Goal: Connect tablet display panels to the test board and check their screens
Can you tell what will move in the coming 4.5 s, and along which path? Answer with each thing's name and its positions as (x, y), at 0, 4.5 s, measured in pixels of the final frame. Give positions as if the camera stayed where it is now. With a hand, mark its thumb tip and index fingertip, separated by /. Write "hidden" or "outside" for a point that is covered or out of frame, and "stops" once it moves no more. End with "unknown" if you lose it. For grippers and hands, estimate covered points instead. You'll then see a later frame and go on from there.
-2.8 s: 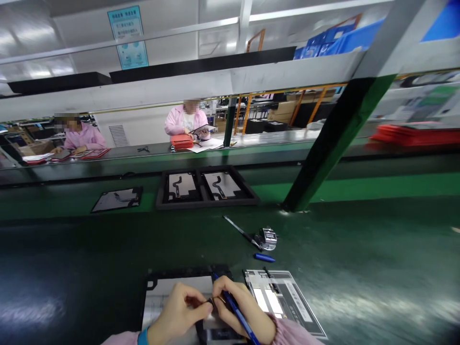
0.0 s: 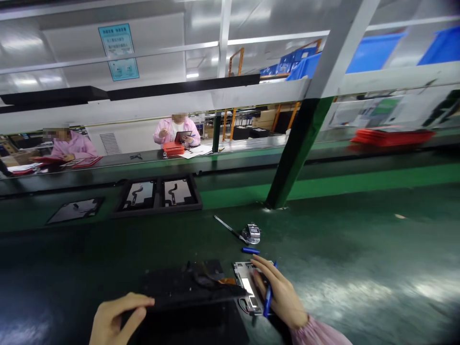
blue pen: (270, 292) (331, 313)
right hand: (254, 272)/(249, 261) (286, 267)/(281, 269)

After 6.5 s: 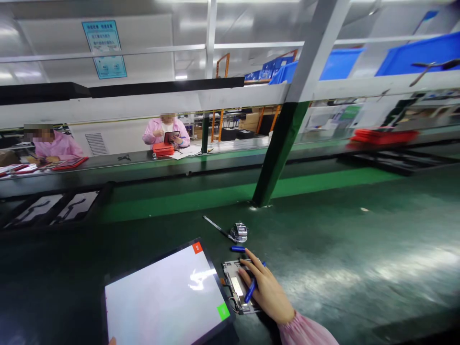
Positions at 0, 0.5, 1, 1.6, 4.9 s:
tablet display panel: hidden hidden (169, 334) (175, 334) (138, 199)
blue pen: (252, 286) (257, 305) (264, 334) (247, 320) (262, 282)

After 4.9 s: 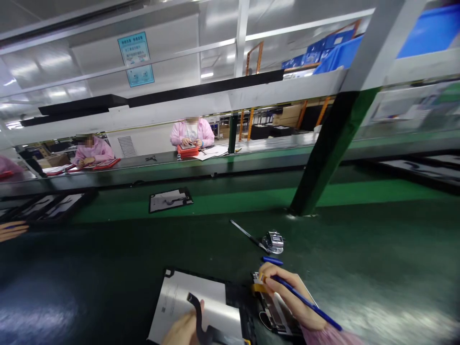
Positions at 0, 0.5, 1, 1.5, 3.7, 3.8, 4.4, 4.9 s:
tablet display panel: hidden (202, 308) (202, 308) (202, 308) hidden (213, 318) (201, 280) (203, 280)
blue pen: (303, 300) (285, 315) (277, 320) (275, 320) (293, 313) (296, 311) (260, 321) (266, 322)
orange flex test cable: (259, 287) (246, 301) (238, 306) (235, 302) (240, 289) (240, 289) hidden hidden
right hand: (266, 276)/(267, 289) (248, 297)/(251, 311) (240, 299)/(245, 317) (238, 296)/(241, 317) (277, 283)/(272, 273) (276, 284)/(270, 272) (246, 292)/(249, 264) (248, 290)/(249, 262)

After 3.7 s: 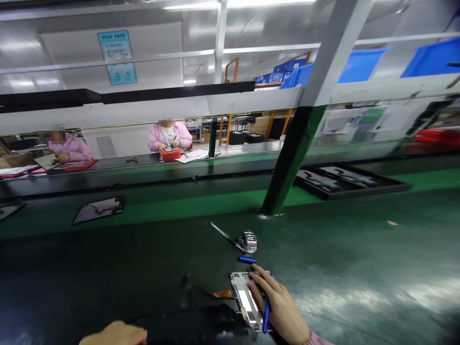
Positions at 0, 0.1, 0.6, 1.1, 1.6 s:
tablet display panel: hidden (191, 332) (180, 290) stops
blue pen: (266, 310) (269, 309) (236, 325) (242, 325) (248, 331)
right hand: (252, 283)/(248, 273) (250, 285)/(246, 272) (224, 297)/(226, 267) (225, 294)/(226, 265) (224, 305)/(223, 268)

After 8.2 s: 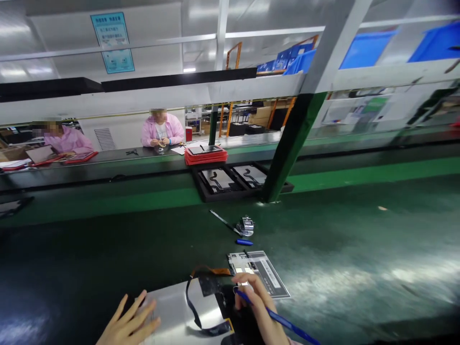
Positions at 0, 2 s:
blue pen: (277, 317) (251, 253)
right hand: (246, 283)/(236, 290) (241, 231)/(234, 220)

